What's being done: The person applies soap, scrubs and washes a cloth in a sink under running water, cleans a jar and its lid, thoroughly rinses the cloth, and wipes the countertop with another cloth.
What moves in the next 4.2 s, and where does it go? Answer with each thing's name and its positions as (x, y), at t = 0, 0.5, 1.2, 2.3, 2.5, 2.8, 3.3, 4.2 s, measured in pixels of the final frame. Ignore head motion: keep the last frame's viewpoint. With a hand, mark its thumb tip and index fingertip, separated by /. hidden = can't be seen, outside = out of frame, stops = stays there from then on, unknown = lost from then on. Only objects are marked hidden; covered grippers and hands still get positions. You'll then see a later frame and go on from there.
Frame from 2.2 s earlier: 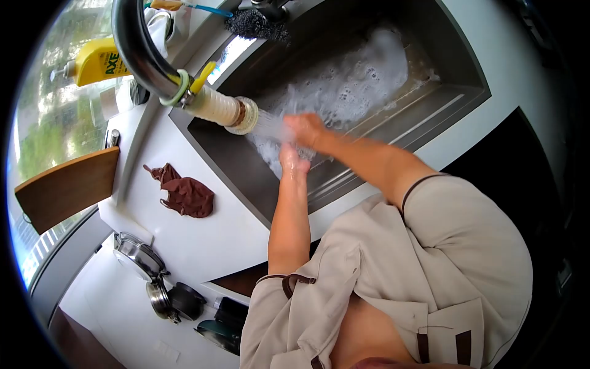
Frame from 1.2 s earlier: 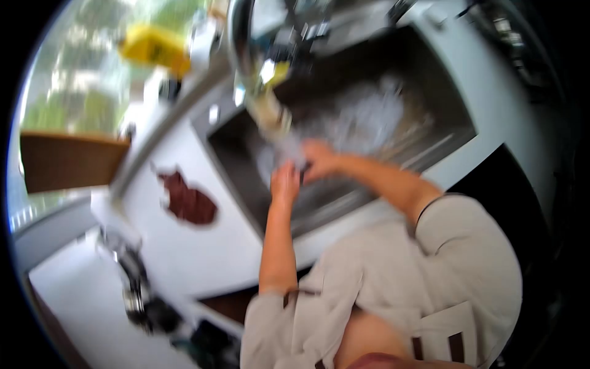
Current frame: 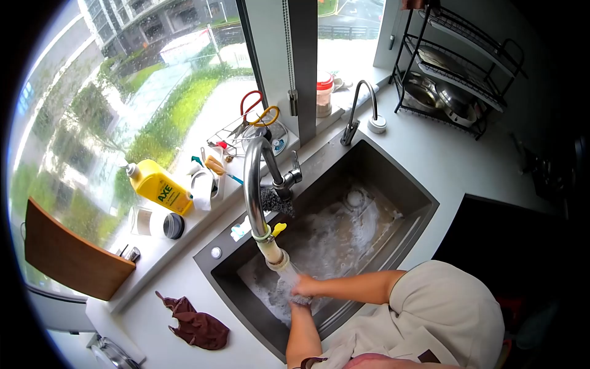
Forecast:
grey mesh dishcloth: (300, 297) (306, 276) (290, 286) (296, 292) (304, 284) (300, 300) (298, 286) (312, 286)
left hand: (280, 280)/(294, 267) (292, 279)/(298, 275) (290, 276)/(301, 270) (288, 282)/(297, 277) (287, 280)/(294, 274) (282, 280)/(293, 271) (287, 281)/(285, 281) (310, 293)/(313, 284)
right hand: (293, 292)/(290, 282) (299, 263)/(294, 259) (285, 292)/(285, 281) (293, 295)/(293, 290) (294, 275)/(296, 272) (289, 290)/(292, 283) (296, 281)/(294, 270) (295, 268)/(293, 277)

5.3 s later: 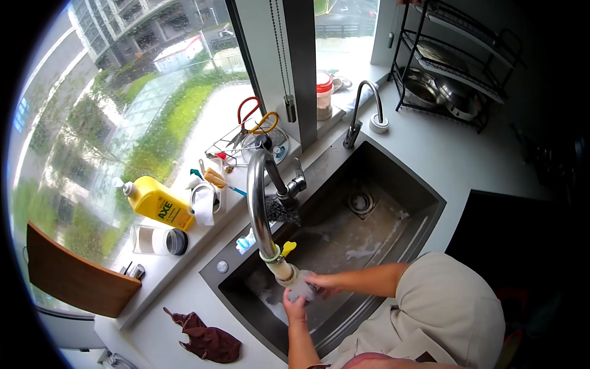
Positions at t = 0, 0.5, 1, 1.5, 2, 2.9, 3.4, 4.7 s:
grey mesh dishcloth: (305, 289) (307, 291) (304, 289) hidden hidden (313, 279) (309, 280) (315, 294)
left hand: (300, 292)/(290, 283) (313, 289)/(305, 286) (299, 289)/(290, 284) (301, 284)/(307, 277) (294, 285)/(301, 279) (298, 284)/(304, 278) (299, 286)/(309, 281) (300, 292)/(300, 285)
right hand: (300, 281)/(301, 284) (302, 282)/(297, 289) (306, 273)/(304, 269) (295, 288)/(296, 280) (294, 299)/(296, 293) (300, 300)/(303, 295) (303, 305)/(304, 301) (306, 283)/(309, 281)

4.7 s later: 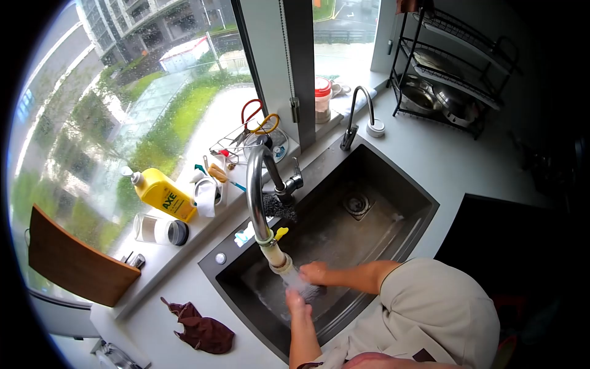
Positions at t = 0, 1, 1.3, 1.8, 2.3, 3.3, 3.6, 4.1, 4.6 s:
grey mesh dishcloth: (308, 289) (309, 296) (301, 293) (309, 291) (295, 292) (310, 269) (309, 268) (310, 263) (308, 282)
left hand: (293, 286)/(294, 279) (284, 286)/(293, 279) (281, 284)/(292, 277) (285, 282)/(299, 273) (282, 288)/(289, 284) (302, 283)/(300, 278) (307, 286)/(304, 284) (296, 284)/(290, 281) (297, 278)/(295, 276)
right hand: (301, 278)/(303, 276) (292, 281)/(292, 280) (294, 289)/(295, 286) (291, 282)/(292, 273) (292, 300)/(293, 297) (303, 248)/(307, 249) (309, 255)/(314, 255) (322, 250)/(325, 246) (304, 274)/(300, 286)

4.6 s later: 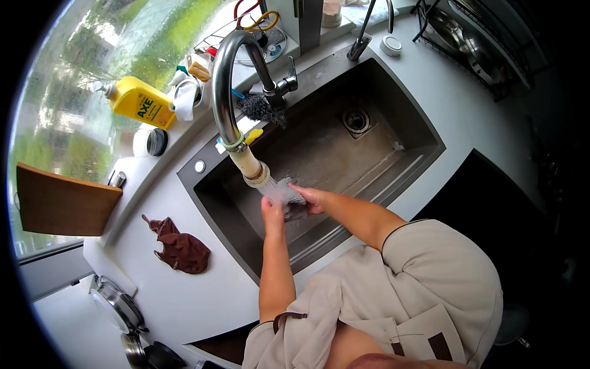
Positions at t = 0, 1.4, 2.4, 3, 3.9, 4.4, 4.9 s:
grey mesh dishcloth: (290, 199) (292, 194) (276, 202) (277, 212) (290, 202) (287, 209) (287, 201)
left hand: (279, 193)/(277, 190) (293, 206)/(296, 203) (276, 200)/(270, 194) (266, 199)/(276, 187) (276, 202)/(282, 195) (272, 209)/(275, 207) (274, 204)/(275, 200)
right hand: (287, 190)/(281, 203) (284, 164)/(285, 165) (275, 205)/(268, 196) (271, 204)/(276, 196) (285, 181)/(284, 179) (286, 179)/(274, 189) (298, 184)/(290, 170)

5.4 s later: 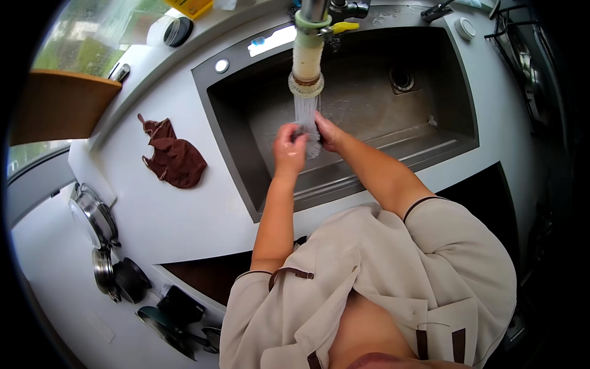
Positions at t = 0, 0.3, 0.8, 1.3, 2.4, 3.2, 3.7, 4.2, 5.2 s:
grey mesh dishcloth: (309, 138) (299, 135) (309, 133) (301, 124) (315, 134) (314, 141) (317, 137) (302, 141) (299, 137)
left hand: (308, 136)/(299, 128) (292, 123)/(305, 119) (289, 113)/(308, 109) (282, 120)/(297, 111) (299, 123)/(313, 118) (302, 118)/(317, 115) (301, 117)/(316, 113) (296, 113)/(311, 110) (294, 113)/(310, 111)
right hand: (309, 112)/(301, 112) (293, 143)/(298, 124) (293, 108)/(292, 108) (298, 109)/(299, 103) (298, 101)/(303, 98) (299, 116)/(304, 114) (293, 115)/(296, 112) (288, 124)/(290, 117) (291, 135)/(295, 124)

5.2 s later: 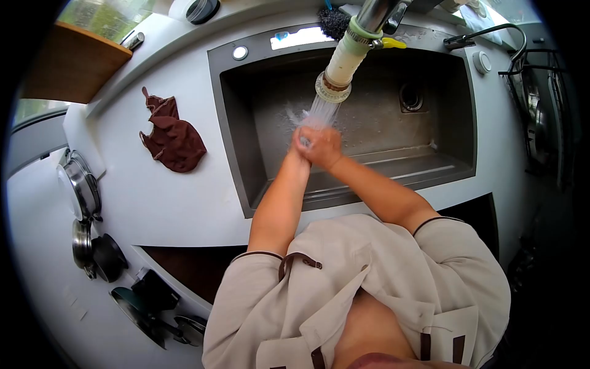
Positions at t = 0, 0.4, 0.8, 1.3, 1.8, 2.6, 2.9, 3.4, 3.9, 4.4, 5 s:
grey mesh dishcloth: (305, 139) (306, 132) (304, 127) (303, 121) (302, 129) (296, 131) (311, 141) (308, 132) (318, 145) (309, 136) (318, 129)
left hand: (304, 115)/(320, 115) (309, 113)/(322, 112) (307, 118)/(322, 121) (323, 134)/(321, 129) (329, 143)/(323, 128) (299, 122)/(314, 120) (305, 125)/(315, 124) (281, 125)/(293, 127) (305, 118)/(319, 116) (293, 115)/(305, 118) (315, 127)/(315, 120)
right hand: (298, 136)/(304, 125) (294, 126)/(298, 118) (305, 124)/(309, 114) (321, 117)/(314, 117) (321, 120)/(316, 120) (295, 123)/(297, 116) (299, 118)/(301, 115) (309, 109)/(307, 105) (302, 109)/(309, 110) (302, 105)/(316, 101) (321, 111)/(312, 112)

